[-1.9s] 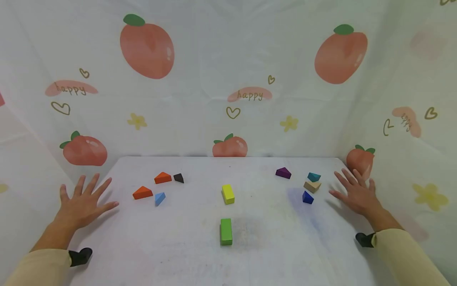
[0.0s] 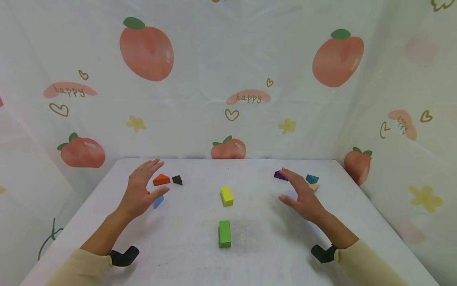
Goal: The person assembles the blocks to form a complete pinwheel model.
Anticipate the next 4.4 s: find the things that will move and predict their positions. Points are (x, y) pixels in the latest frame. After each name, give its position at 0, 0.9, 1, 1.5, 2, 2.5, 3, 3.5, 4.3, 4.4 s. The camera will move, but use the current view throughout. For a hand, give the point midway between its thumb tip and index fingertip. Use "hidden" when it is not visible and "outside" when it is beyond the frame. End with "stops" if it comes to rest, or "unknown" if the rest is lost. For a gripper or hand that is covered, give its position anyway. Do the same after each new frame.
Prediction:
green rectangular block: (225, 234) (225, 234) (225, 234) (225, 234) (225, 234) (224, 234) (227, 228) (234, 216) stops
left hand: (162, 176) (196, 182) (200, 184) (211, 192) (219, 194) (222, 197) (223, 196) (221, 197) (224, 201) (224, 200)
right hand: (277, 185) (244, 205) (241, 208) (228, 222) (225, 234) (224, 234) (226, 229) (233, 217) stops

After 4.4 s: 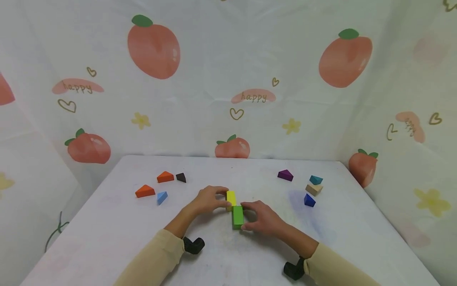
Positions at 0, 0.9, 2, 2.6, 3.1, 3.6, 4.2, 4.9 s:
left hand: (227, 199) (229, 199) (234, 212) (233, 211) unknown
right hand: (238, 217) (234, 217) (235, 218) (234, 218) (234, 218) (235, 216) (254, 201) (283, 184)

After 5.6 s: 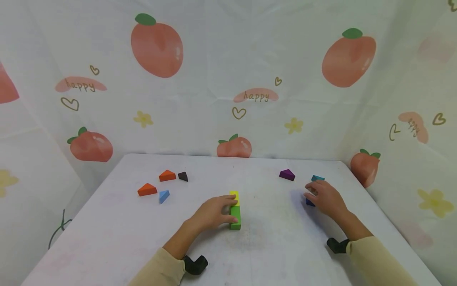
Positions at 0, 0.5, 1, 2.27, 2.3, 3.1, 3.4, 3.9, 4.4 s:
dark blue triangular block: (310, 203) (311, 199) (305, 195) (272, 172) (270, 171) (243, 181) (241, 183) (241, 185) (238, 187)
right hand: (305, 193) (305, 199) (299, 195) (265, 175) (264, 174) (236, 183) stops

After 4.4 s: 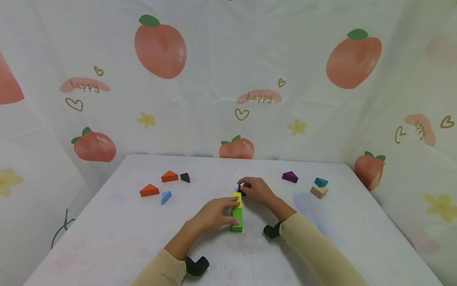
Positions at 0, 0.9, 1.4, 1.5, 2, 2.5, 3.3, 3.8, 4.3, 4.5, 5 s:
right hand: (237, 188) (237, 192) (236, 192) (236, 192) (235, 192) (236, 192) (247, 182) (266, 170) (282, 170) (286, 173) (288, 175)

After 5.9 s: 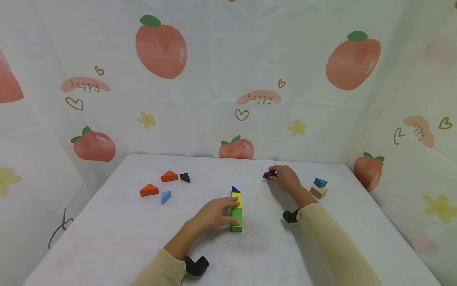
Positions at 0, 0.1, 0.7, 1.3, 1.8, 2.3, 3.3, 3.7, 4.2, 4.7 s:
purple triangular block: (270, 175) (266, 175) (254, 180) (247, 184) (246, 185) (246, 186) (245, 187) stops
right hand: (268, 175) (265, 175) (251, 181) (244, 186) (245, 184) (245, 185) (244, 181) (242, 181) (234, 186) (233, 187)

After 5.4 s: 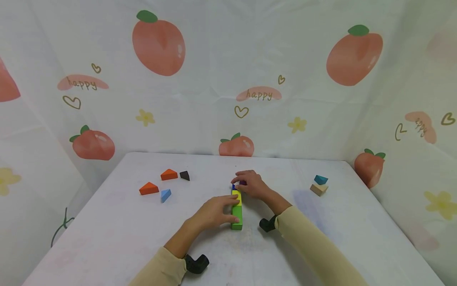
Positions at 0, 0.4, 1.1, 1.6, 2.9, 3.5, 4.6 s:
right hand: (232, 186) (237, 180) (243, 180) (242, 179) (240, 181) stops

